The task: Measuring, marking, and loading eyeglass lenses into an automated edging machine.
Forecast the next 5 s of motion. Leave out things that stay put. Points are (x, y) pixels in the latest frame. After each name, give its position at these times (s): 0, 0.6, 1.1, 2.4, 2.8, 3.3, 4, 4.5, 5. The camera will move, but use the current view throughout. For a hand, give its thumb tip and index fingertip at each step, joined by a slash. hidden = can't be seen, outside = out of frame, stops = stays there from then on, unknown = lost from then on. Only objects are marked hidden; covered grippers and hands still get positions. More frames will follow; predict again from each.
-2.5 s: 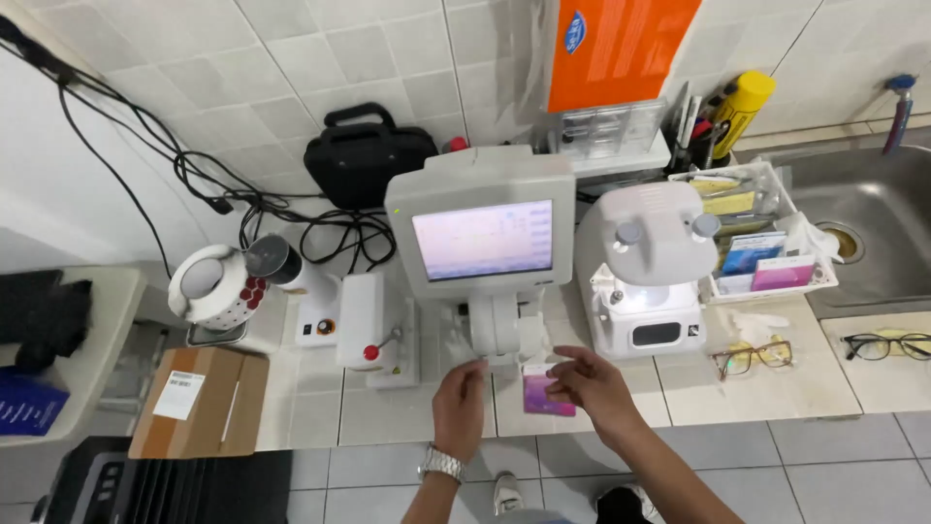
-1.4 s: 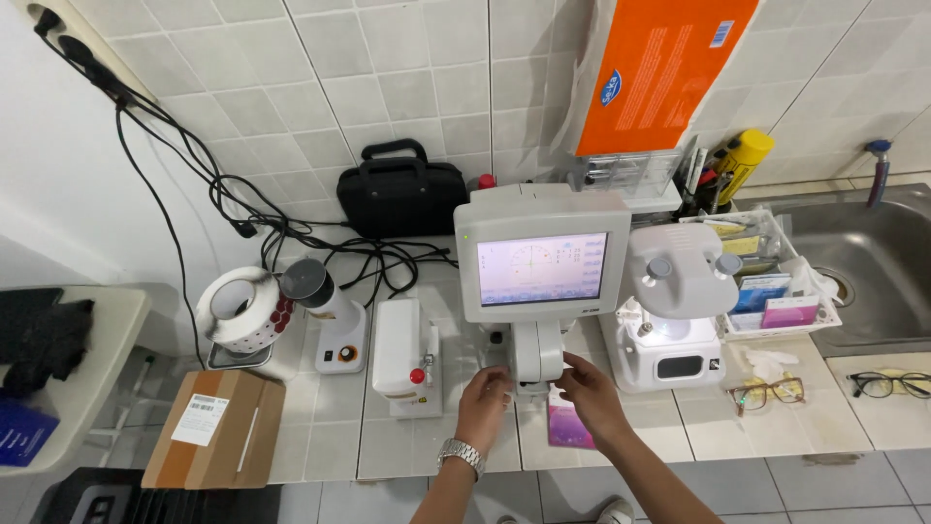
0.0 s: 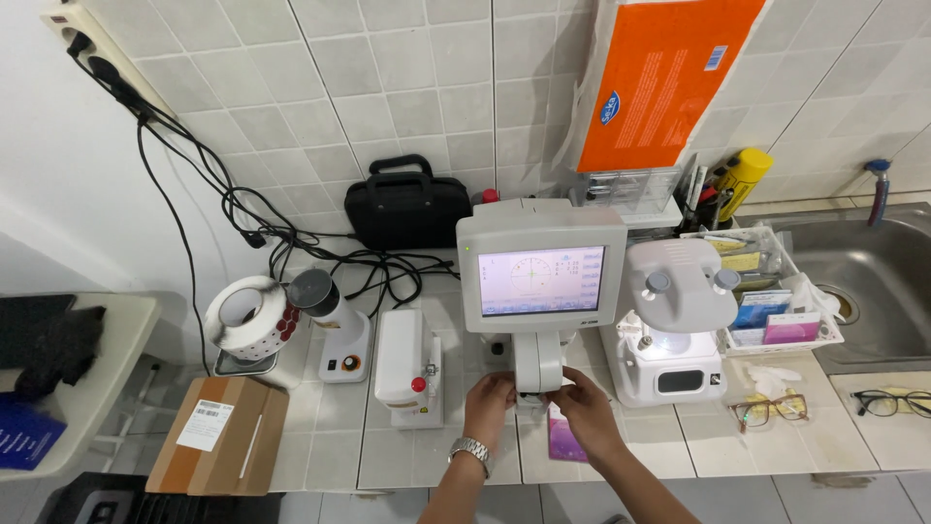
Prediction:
clear round eyeglass lens: (534, 397) (534, 398) (534, 398) (531, 397) (531, 398) (530, 397) (531, 397) (535, 405) (644, 453)
left hand: (510, 385)/(519, 378) (511, 384)/(520, 376) (510, 385)/(520, 377) (511, 386)/(520, 377) (512, 386)/(519, 380) (510, 386)/(519, 379) (503, 393)/(511, 388) (516, 403)/(522, 407) (534, 399)/(518, 378)
right hand: (553, 394)/(548, 374) (551, 399)/(544, 378) (555, 397)/(557, 374) (553, 397)/(549, 379) (552, 396)/(548, 378) (553, 397)/(551, 377) (551, 394)/(557, 376) (556, 395)/(558, 379) (667, 452)/(662, 440)

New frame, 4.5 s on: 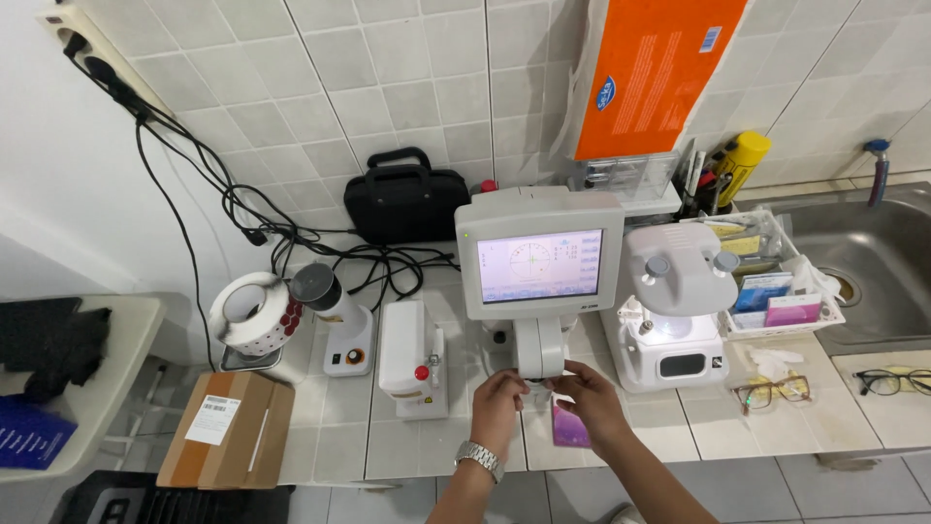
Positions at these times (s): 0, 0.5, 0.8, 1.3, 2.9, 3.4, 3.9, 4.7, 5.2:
clear round eyeglass lens: (537, 392) (647, 437) (663, 426) (669, 412) hidden hidden hidden (668, 417) (668, 417)
small black lens support cap: hidden hidden hidden hidden hidden hidden (486, 439) (485, 426) (486, 413)
left hand: (518, 390)/(524, 393) (536, 386)/(520, 365) (542, 378)/(538, 372) (542, 370)/(538, 372) unknown
right hand: (557, 381)/(560, 365) (670, 435)/(664, 423) (685, 431)/(678, 419) (687, 422)/(690, 411) unknown

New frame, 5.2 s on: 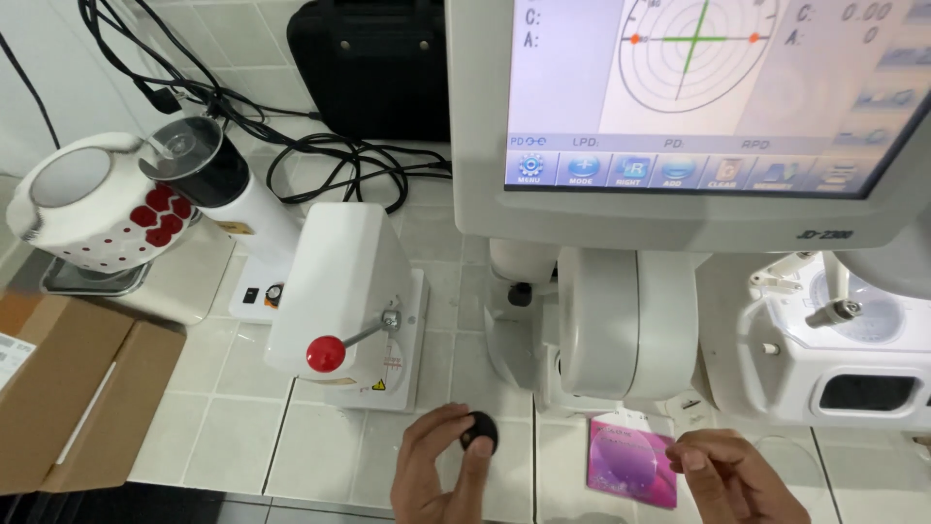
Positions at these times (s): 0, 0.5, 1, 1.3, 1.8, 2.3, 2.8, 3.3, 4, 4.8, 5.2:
clear round eyeglass lens: (784, 467) (784, 467) (784, 467) (783, 471) (821, 507) outside (621, 477) (598, 422) (598, 429) (597, 427) (596, 421)
left hand: (488, 434)/(476, 419) (602, 374)/(584, 361) (602, 372)/(584, 374) (592, 378)/(577, 361) (586, 391)/(566, 337) outside (581, 450)/(583, 441) (549, 376)/(564, 367) (545, 402)/(574, 403) (542, 377)/(561, 358) (548, 362)/(565, 346)

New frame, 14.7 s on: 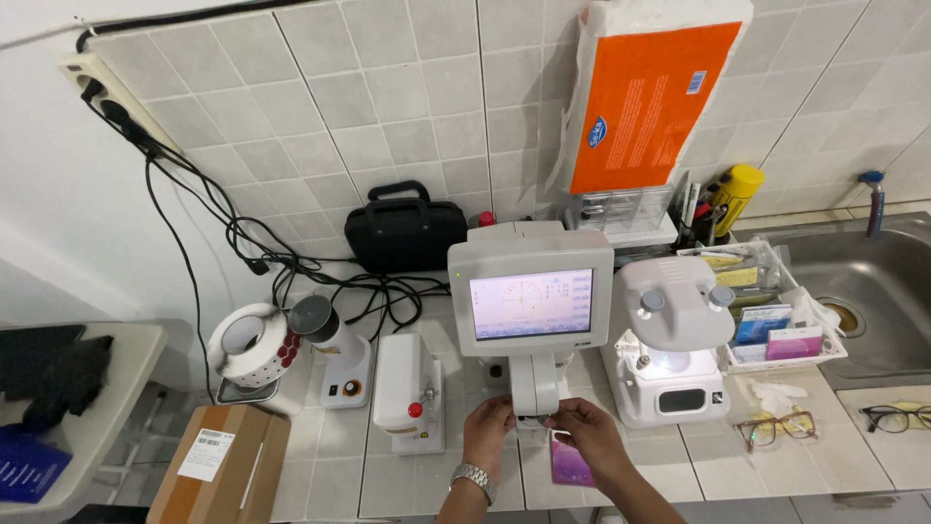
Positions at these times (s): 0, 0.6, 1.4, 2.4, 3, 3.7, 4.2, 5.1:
left hand: (513, 408)/(519, 400) (512, 408)/(519, 400) (511, 408)/(519, 400) (508, 403)/(516, 402) (482, 430)/(494, 432) (469, 466)/(480, 469) stops
right hand: (552, 419)/(553, 416) (553, 419)/(554, 416) (554, 417)/(554, 418) (563, 410)/(561, 406) (566, 372)/(556, 369) (566, 365)/(560, 367) (565, 371)/(565, 377) (570, 366)/(563, 365)

